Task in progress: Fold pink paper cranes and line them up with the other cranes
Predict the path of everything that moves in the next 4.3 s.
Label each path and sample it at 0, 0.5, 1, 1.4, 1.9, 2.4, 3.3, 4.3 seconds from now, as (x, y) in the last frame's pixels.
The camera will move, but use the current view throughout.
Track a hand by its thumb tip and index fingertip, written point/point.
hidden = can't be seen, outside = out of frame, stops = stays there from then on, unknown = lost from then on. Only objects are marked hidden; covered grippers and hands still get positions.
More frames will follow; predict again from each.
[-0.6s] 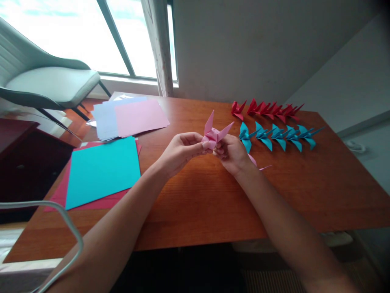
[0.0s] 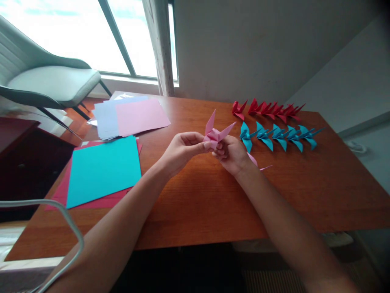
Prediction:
pink paper crane: (216, 138) (216, 137) (216, 135) (214, 132) (214, 132) (214, 133) (214, 129) (211, 127)
left hand: (216, 147)/(215, 146) (216, 146)/(214, 147) (215, 143)/(215, 144) (213, 139)/(213, 139) (211, 137)/(209, 139) (212, 139)/(209, 140) (207, 135)/(206, 131) (201, 132)/(199, 129)
right hand: (213, 135)/(217, 141) (213, 136)/(218, 141) (214, 131)/(217, 141) (216, 127)/(217, 142) (216, 129)/(218, 142) (215, 129)/(220, 142) (217, 129)/(217, 137) (216, 127)/(214, 137)

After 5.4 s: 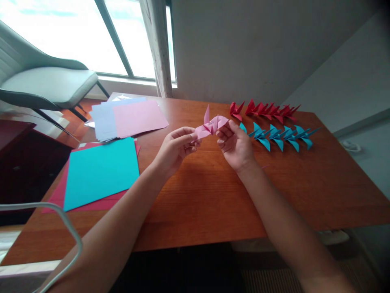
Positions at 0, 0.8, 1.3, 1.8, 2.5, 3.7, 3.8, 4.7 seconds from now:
pink paper crane: (211, 127) (212, 129) (212, 134) (203, 153) (200, 158) (203, 160) stops
left hand: (199, 136)/(196, 135) (202, 138)/(200, 137) (200, 144)/(204, 137) (204, 135)/(202, 139) (204, 140)/(204, 143) (207, 140)/(203, 144) (205, 140)/(203, 144) (203, 142)/(202, 144)
right hand: (228, 121)/(225, 124) (228, 125)/(227, 122) (223, 123)/(222, 123) (202, 140)/(204, 138) (205, 136)/(206, 142) (201, 139)/(204, 143) stops

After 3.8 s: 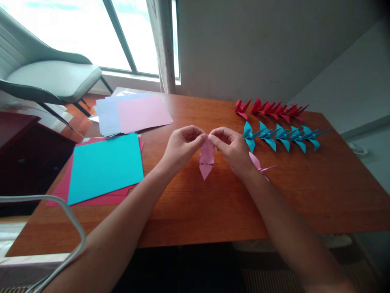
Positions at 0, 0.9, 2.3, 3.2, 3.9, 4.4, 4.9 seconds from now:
pink paper crane: (207, 158) (205, 159) (204, 145) (210, 125) (213, 124) (212, 138) (217, 136)
left hand: (210, 137)/(208, 142) (208, 140)/(207, 142) (199, 129)/(199, 132) (207, 131)/(201, 131) (196, 118)/(199, 126) (197, 122)/(197, 133) (198, 122)/(196, 131)
right hand: (208, 136)/(209, 140) (207, 139)/(211, 141) (222, 129)/(220, 134) (226, 123)/(227, 126) (234, 119)/(225, 125) (227, 121)/(224, 135) (232, 119)/(234, 132)

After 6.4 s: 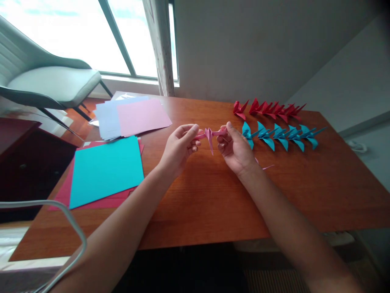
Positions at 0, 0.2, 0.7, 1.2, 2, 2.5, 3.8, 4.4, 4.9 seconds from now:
pink paper crane: (209, 134) (212, 132) (206, 132) (206, 135) (208, 144) (209, 147) (210, 142) (209, 143) (206, 146)
left hand: (202, 125)/(198, 129) (208, 134)/(200, 131) (199, 130)/(195, 132) (192, 124)/(192, 125) (207, 132)/(208, 137) (211, 134)/(208, 139) (213, 136)/(208, 136) stops
right hand: (228, 121)/(224, 128) (228, 120)/(226, 129) (222, 130)/(223, 127) (222, 130)/(222, 126) (223, 126)/(221, 125) (214, 134)/(213, 133) (217, 131)/(217, 129) (217, 131)/(216, 130) (222, 128)/(218, 129)

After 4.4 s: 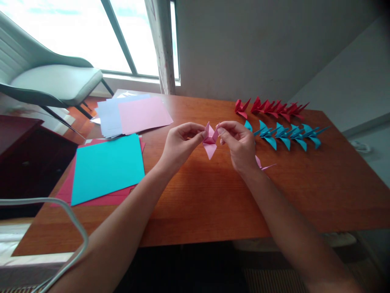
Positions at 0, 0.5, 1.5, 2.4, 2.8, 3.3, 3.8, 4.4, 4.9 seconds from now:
pink paper crane: (210, 141) (207, 144) (208, 147) (206, 148) (206, 148) (206, 147) (205, 142) stops
left hand: (214, 133)/(209, 134) (212, 135)/(210, 137) (218, 137)/(211, 138) (208, 136)/(210, 139) stops
right hand: (218, 129)/(217, 128) (223, 126)/(219, 127) (212, 134)/(212, 136) (212, 131)/(213, 134) (212, 132)/(212, 133) (214, 133)/(214, 129) (217, 131)/(216, 130) (209, 136)/(211, 137) (210, 136)/(211, 136)

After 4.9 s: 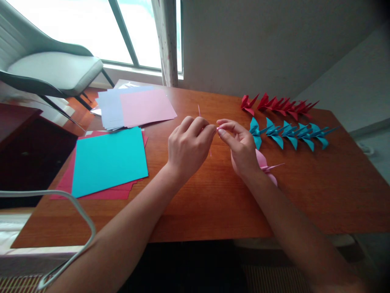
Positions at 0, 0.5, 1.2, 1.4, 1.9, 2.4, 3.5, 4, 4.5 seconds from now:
pink paper crane: (209, 135) (210, 136) (211, 132) (211, 132) (211, 138) (209, 137) (210, 136) (210, 139) (214, 142)
left hand: (214, 131)/(214, 134) (214, 132)/(214, 135) (219, 137)/(216, 141) (218, 136)/(216, 141) (214, 134)/(214, 137) (215, 132)/(213, 135) (216, 130)/(214, 133) (215, 129)/(216, 132) (219, 131)/(219, 133)
right hand: (218, 131)/(218, 131) (219, 132)/(219, 130) (224, 138)/(223, 136) (223, 137)/(221, 136) (220, 135)/(220, 136) (218, 132)/(218, 134) stops

